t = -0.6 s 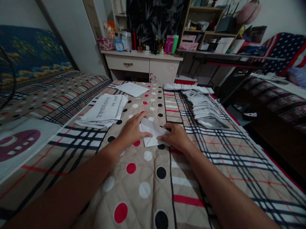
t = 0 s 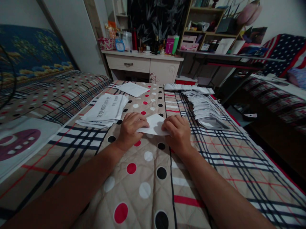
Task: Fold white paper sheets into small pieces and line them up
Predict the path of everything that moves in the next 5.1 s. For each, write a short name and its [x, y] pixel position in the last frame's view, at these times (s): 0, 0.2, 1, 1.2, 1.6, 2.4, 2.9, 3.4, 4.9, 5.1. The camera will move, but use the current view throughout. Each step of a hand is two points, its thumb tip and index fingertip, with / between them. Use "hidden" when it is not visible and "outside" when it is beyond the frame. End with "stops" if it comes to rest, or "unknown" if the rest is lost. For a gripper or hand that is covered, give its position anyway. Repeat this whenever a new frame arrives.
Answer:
folded white paper sheet: [154, 126] [155, 126] [155, 126] [156, 126] [156, 126] [157, 126] [157, 125] [156, 124] [154, 118] [155, 118]
left hand: [145, 126]/[148, 128] [143, 128]/[148, 129] [148, 127]/[147, 129] [148, 125]/[145, 127] [147, 124]/[141, 127] [142, 128]/[148, 129] [149, 127]/[152, 127] [152, 127]/[154, 128] [151, 123]/[151, 123] [155, 125]/[155, 130]
right hand: [169, 128]/[163, 130] [169, 127]/[164, 129] [167, 127]/[167, 131] [168, 127]/[169, 129] [171, 127]/[170, 129] [172, 132]/[167, 130] [165, 132]/[164, 128] [158, 128]/[157, 129] [166, 125]/[166, 129] [157, 134]/[159, 136]

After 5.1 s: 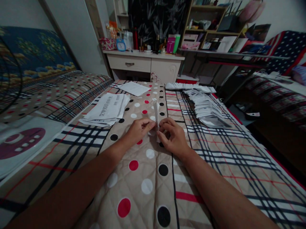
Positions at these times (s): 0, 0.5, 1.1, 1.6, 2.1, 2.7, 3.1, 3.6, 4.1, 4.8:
folded white paper sheet: [157, 116] [155, 118] [156, 122] [156, 119] [154, 123] [153, 122] [156, 126] [158, 132] stops
left hand: [156, 123]/[156, 128] [157, 124]/[154, 128] [154, 124]/[153, 122] [148, 125]/[158, 121] [151, 130]/[154, 126] [155, 129]/[150, 133] [156, 130]/[152, 120] [154, 127]/[156, 121] [154, 125]/[157, 126] [158, 130]/[158, 131]
right hand: [158, 132]/[161, 134] [158, 132]/[161, 135] [161, 129]/[161, 127] [163, 128]/[159, 119] [163, 129]/[157, 122] [160, 131]/[159, 124] [159, 126]/[160, 129] [160, 128]/[165, 132] [160, 124]/[166, 133] [161, 126]/[168, 132]

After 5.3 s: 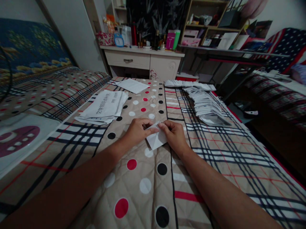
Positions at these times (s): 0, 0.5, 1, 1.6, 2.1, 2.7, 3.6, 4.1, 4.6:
folded white paper sheet: [156, 135] [155, 135] [153, 129] [151, 130] [154, 127] [156, 129] [154, 132] [154, 133] [154, 140]
left hand: [158, 130]/[155, 129] [156, 126]/[153, 130] [150, 128]/[145, 128] [147, 123]/[148, 122] [155, 131]/[154, 124] [155, 124]/[156, 119] [157, 125]/[154, 124] [157, 124]/[155, 123] [155, 123]/[152, 129]
right hand: [159, 124]/[165, 134] [159, 124]/[162, 133] [165, 120]/[163, 115] [159, 122]/[163, 125] [159, 123]/[163, 128] [159, 122]/[165, 132] [157, 124]/[159, 126] [157, 124]/[160, 121] [155, 126]/[158, 130]

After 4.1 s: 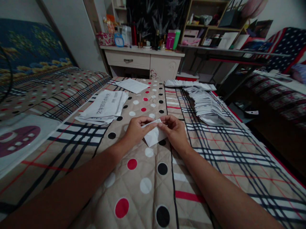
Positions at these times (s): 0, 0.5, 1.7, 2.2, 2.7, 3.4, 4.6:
folded white paper sheet: [154, 133] [155, 139] [156, 129] [156, 130] [155, 131] [154, 132] [156, 130]
left hand: [158, 123]/[155, 123] [155, 122]/[152, 129] [150, 127]/[151, 120] [152, 127]/[152, 122] [146, 130]/[152, 132] [147, 132]/[151, 135] [154, 135]/[150, 125]
right hand: [158, 124]/[160, 121] [156, 125]/[158, 130] [159, 126]/[160, 122] [159, 126]/[162, 125] [165, 135]/[158, 134] [164, 138]/[157, 139] [155, 136]/[161, 121]

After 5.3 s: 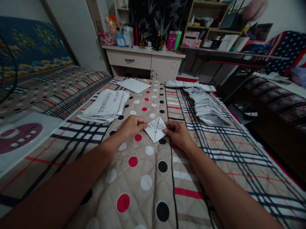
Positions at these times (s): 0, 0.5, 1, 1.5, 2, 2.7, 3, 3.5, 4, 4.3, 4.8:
folded white paper sheet: [156, 129] [159, 123] [159, 119] [161, 122] [157, 133] [158, 136] [158, 137] [158, 137] [157, 136] [157, 135] [154, 129]
left hand: [148, 126]/[150, 127] [158, 135]/[159, 125] [152, 121]/[152, 121] [159, 124]/[154, 124] [154, 133]/[154, 127] [149, 133]/[154, 137] [149, 134]/[154, 138] [150, 135]/[154, 139] [156, 139]/[153, 139] [156, 140]/[154, 130] [157, 131]/[150, 130]
right hand: [162, 131]/[160, 128] [164, 126]/[168, 118] [168, 117]/[170, 112] [163, 122]/[168, 113] [160, 131]/[157, 127] [165, 135]/[156, 138] [165, 136]/[156, 139] [164, 135]/[156, 140] [162, 137]/[158, 140] [160, 139]/[156, 132] [160, 126]/[160, 132]

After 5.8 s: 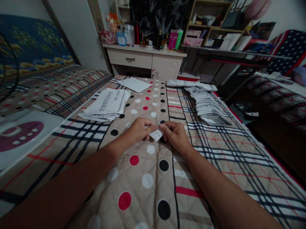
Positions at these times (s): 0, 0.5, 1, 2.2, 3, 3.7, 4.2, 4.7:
folded white paper sheet: [156, 134] [158, 126] [156, 120] [154, 120] [161, 123] [156, 125] [155, 129] [155, 126]
left hand: [161, 128]/[156, 133] [149, 115]/[147, 122] [157, 119]/[156, 117] [156, 121]/[157, 115] [150, 130]/[161, 128] [159, 126]/[157, 116] [160, 129]/[159, 128] [157, 123]/[154, 125]
right hand: [159, 124]/[162, 136] [166, 120]/[164, 127] [162, 124]/[157, 121] [159, 126]/[156, 125] [166, 125]/[163, 123] [158, 124]/[161, 129] [159, 125]/[163, 128] [160, 123]/[164, 131]

